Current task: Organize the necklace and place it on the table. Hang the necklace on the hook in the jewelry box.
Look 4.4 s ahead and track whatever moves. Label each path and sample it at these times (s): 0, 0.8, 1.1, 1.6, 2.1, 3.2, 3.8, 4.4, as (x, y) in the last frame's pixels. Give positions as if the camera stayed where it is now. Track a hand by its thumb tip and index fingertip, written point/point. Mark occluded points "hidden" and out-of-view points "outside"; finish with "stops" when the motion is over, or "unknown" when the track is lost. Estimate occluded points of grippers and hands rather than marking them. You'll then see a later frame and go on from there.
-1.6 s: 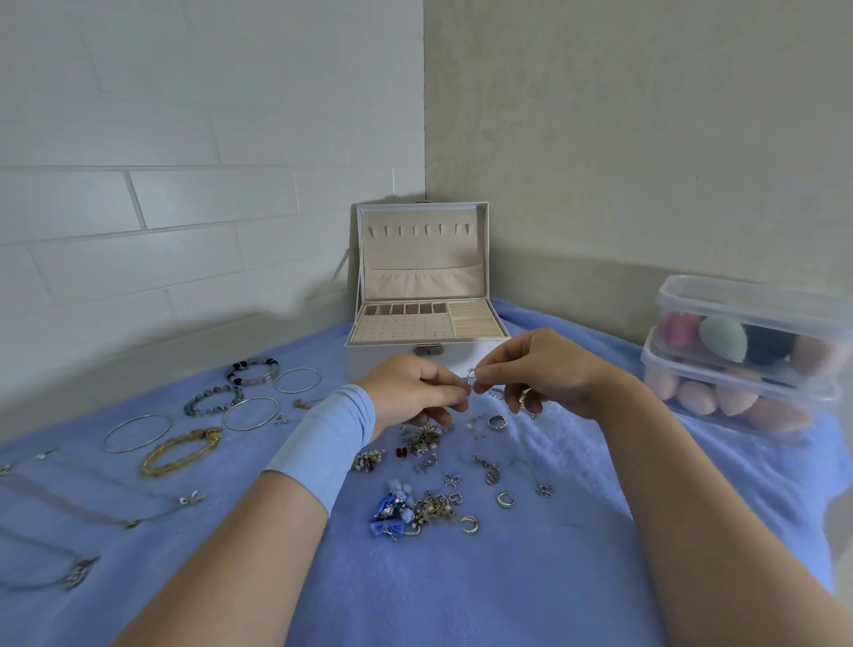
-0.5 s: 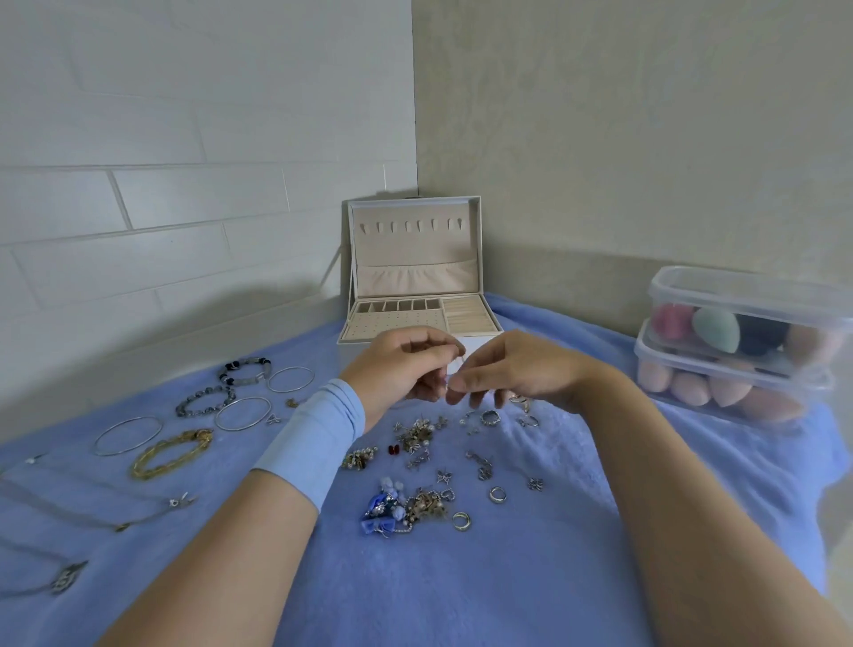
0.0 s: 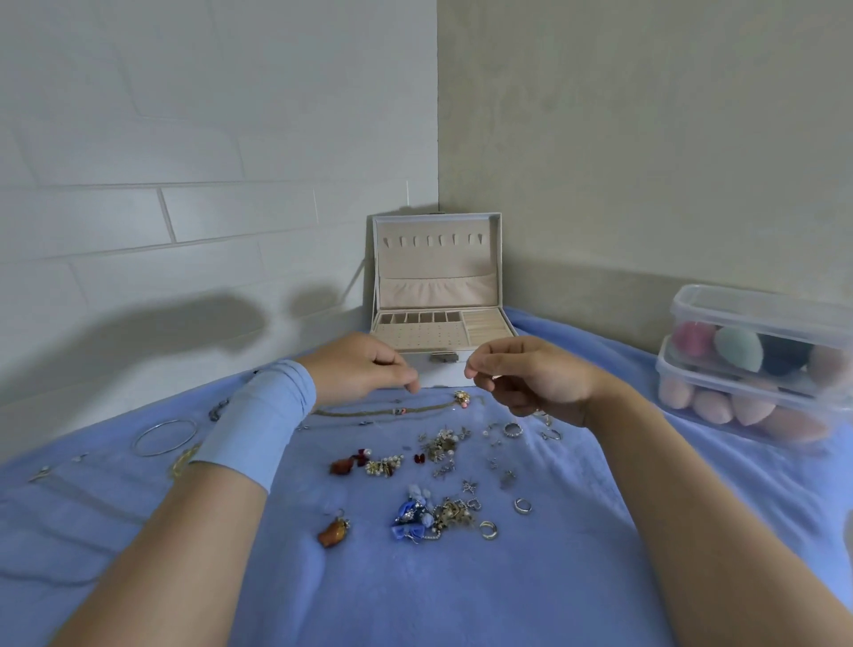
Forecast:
thin silver pendant necklace: (445, 379) (349, 360) (351, 370) (373, 428) (387, 436) hidden (380, 434) (380, 434)
amber drop earring: (341, 467) (341, 467) (341, 467) (341, 467) (341, 467) (337, 414) (362, 296) (381, 318)
left hand: (417, 367)/(421, 387) (266, 286)/(275, 288) (257, 323)/(261, 325) (275, 401)/(266, 420) (297, 422)/(303, 430) (330, 402)/(346, 415) (363, 286)/(366, 303) (375, 325)/(366, 296)
right hand: (470, 368)/(472, 383) (394, 381)/(388, 398) (413, 374)/(406, 389) (447, 410)/(448, 416) (453, 421)/(450, 419) (348, 423)/(347, 409) (364, 294)/(367, 279) (380, 313)/(383, 314)

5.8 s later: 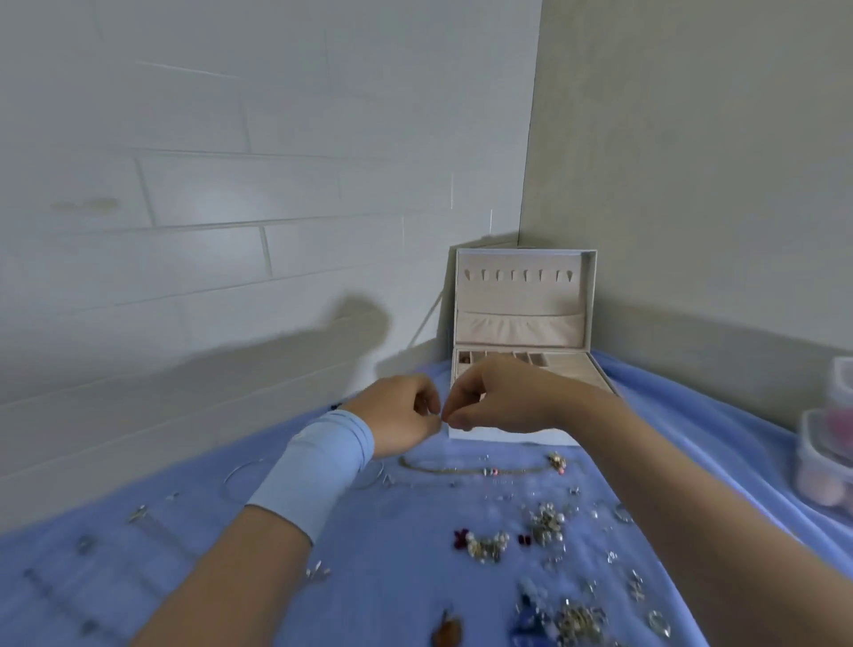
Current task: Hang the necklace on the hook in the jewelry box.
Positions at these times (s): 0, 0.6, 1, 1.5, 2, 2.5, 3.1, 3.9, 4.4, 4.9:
thin silver pendant necklace: (473, 500) (473, 500) (473, 500) (473, 500) (473, 500) (473, 500) (473, 500) (473, 500) (473, 500) (426, 514)
amber drop earring: (446, 631) (439, 641) (438, 521) (455, 371) (478, 329) (465, 355) stops
left hand: (438, 420)/(440, 414) (437, 601)/(436, 590) (430, 527)/(422, 509) (460, 376)/(459, 359) (449, 342)/(450, 335) (460, 363)/(455, 343) (464, 354)/(460, 357) (469, 358)/(458, 349) (443, 402)/(449, 395) (413, 505)/(422, 502)
right hand: (452, 419)/(448, 424) outside/(435, 628) (435, 504)/(442, 529) (457, 369)/(450, 363) (480, 313)/(475, 316) (461, 348)/(458, 347) (467, 349)/(459, 354) (470, 348)/(461, 354) (452, 399)/(445, 401) (439, 510)/(431, 504)

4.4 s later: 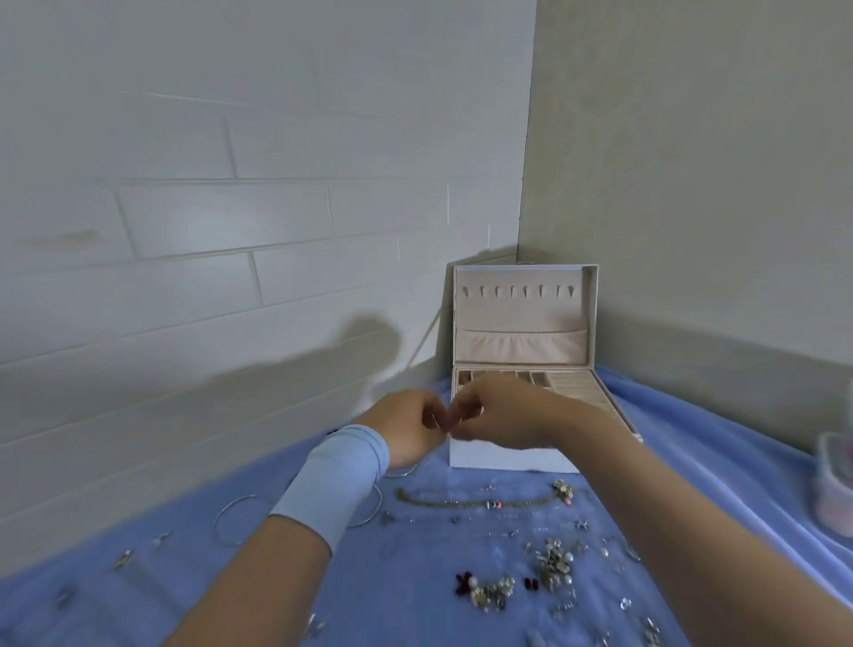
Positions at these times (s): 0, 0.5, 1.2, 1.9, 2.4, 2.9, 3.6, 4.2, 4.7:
thin silver pendant necklace: (477, 536) (427, 553) (426, 461) (441, 402) (436, 393) (473, 320) (478, 318) (483, 341) (487, 330)
left hand: (443, 430)/(448, 423) (412, 544)/(422, 540) (419, 442)/(422, 461) (413, 407)/(420, 427) (406, 352)/(406, 367) (448, 293)/(447, 302) (452, 293)/(441, 300) (475, 330)/(472, 343) (489, 324)/(493, 323)
right hand: (451, 428)/(445, 430) (440, 549)/(431, 542) (437, 438)/(433, 481) (462, 378)/(467, 411) (465, 384)/(456, 412) (494, 283)/(487, 302) (487, 282)/(487, 287) (468, 309)/(461, 330) (480, 303)/(479, 318)

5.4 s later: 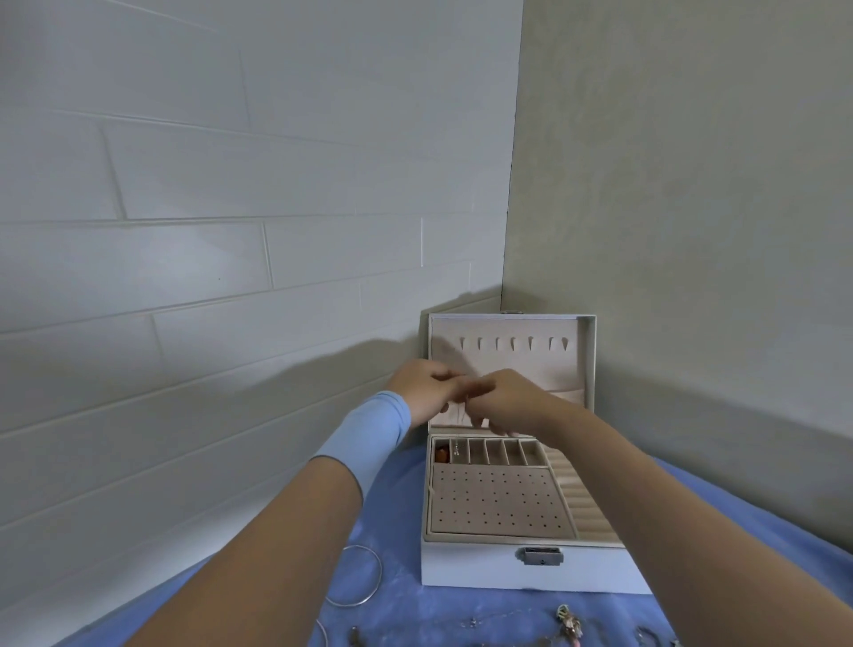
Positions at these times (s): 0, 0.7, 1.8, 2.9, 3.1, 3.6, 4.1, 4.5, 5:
thin silver pendant necklace: (460, 414) (462, 374) (454, 373) (447, 360) stops
fine silver chain necklace: outside outside outside outside outside (394, 629) outside outside (397, 557)
left hand: (482, 375)/(478, 387) (451, 407)/(454, 387) (434, 409)/(444, 371) outside outside (390, 611)/(390, 625) (356, 636)/outside (316, 603)/(322, 608) (364, 517)/(355, 568)
right hand: (469, 410)/(461, 415) (471, 351)/(469, 362) (470, 377)/(473, 385) outside outside (399, 633)/(399, 644) (419, 601)/(417, 637) (431, 558)/(459, 599) (429, 554)/(466, 594)

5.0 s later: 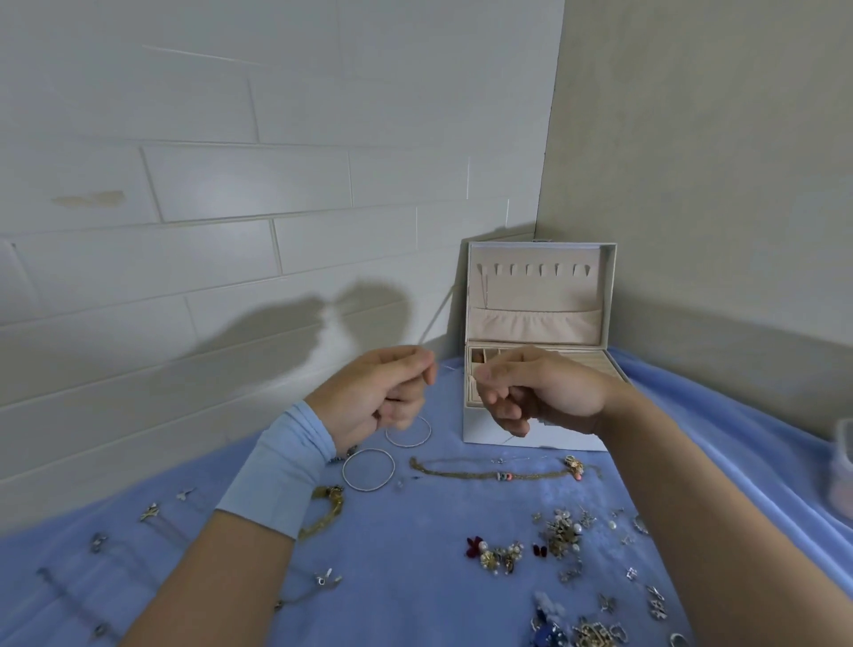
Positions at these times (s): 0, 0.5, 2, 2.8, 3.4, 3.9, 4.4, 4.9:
fine silver chain necklace: (453, 376) (486, 293) (496, 305) (500, 314) (515, 292) (498, 291) stops
left hand: (429, 356)/(425, 381) (449, 262)/(449, 278) (488, 285)/(482, 302) (506, 289)/(513, 294) (493, 312)/(496, 303) (488, 313)/(495, 311) (492, 316)/(493, 305) (453, 457)/(459, 454)
right hand: (475, 376)/(500, 402) (508, 249)/(503, 264) (499, 284)/(494, 307) (516, 288)/(507, 296) (514, 272)/(515, 285) (503, 301)/(510, 308) (501, 314)/(492, 309) (480, 459)/(471, 462)

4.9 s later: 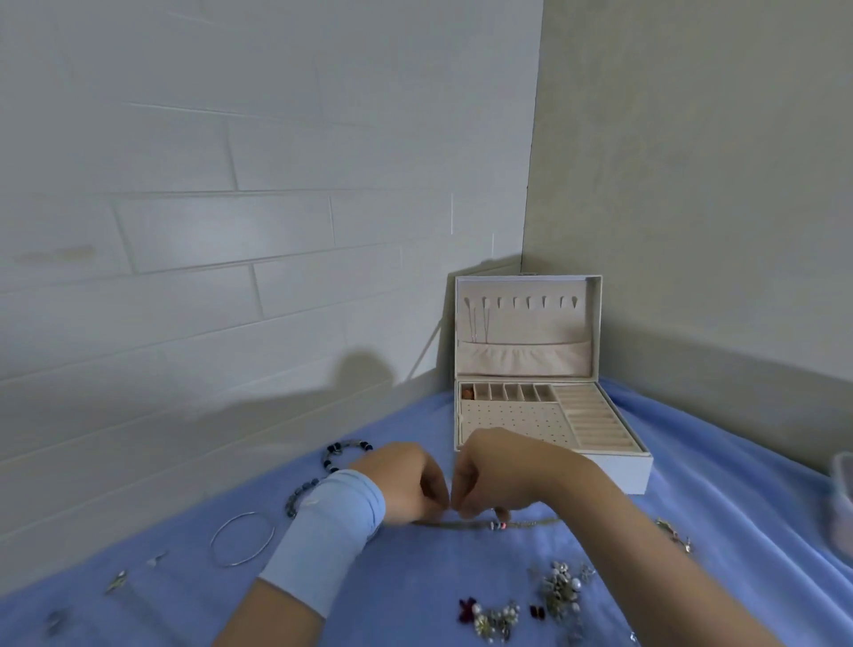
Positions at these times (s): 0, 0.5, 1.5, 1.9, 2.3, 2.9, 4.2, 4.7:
gold necklace with charm pendant: (494, 526) (492, 527) (483, 498) (509, 464) (520, 412) (508, 372) (506, 369) (512, 354)
left hand: (443, 507)/(449, 503) (430, 503)/(441, 512) (443, 406)/(442, 418) (442, 368)/(439, 384) (473, 289)/(475, 298) (497, 296)/(477, 318) (518, 330)/(522, 344) (494, 334)/(503, 338)
right hand: (471, 510)/(462, 514) (462, 528)/(453, 521) (456, 415)/(446, 442) (483, 351)/(475, 372) (513, 287)/(511, 297) (514, 291)/(518, 306) (517, 330)/(510, 349) (511, 322)/(519, 342)

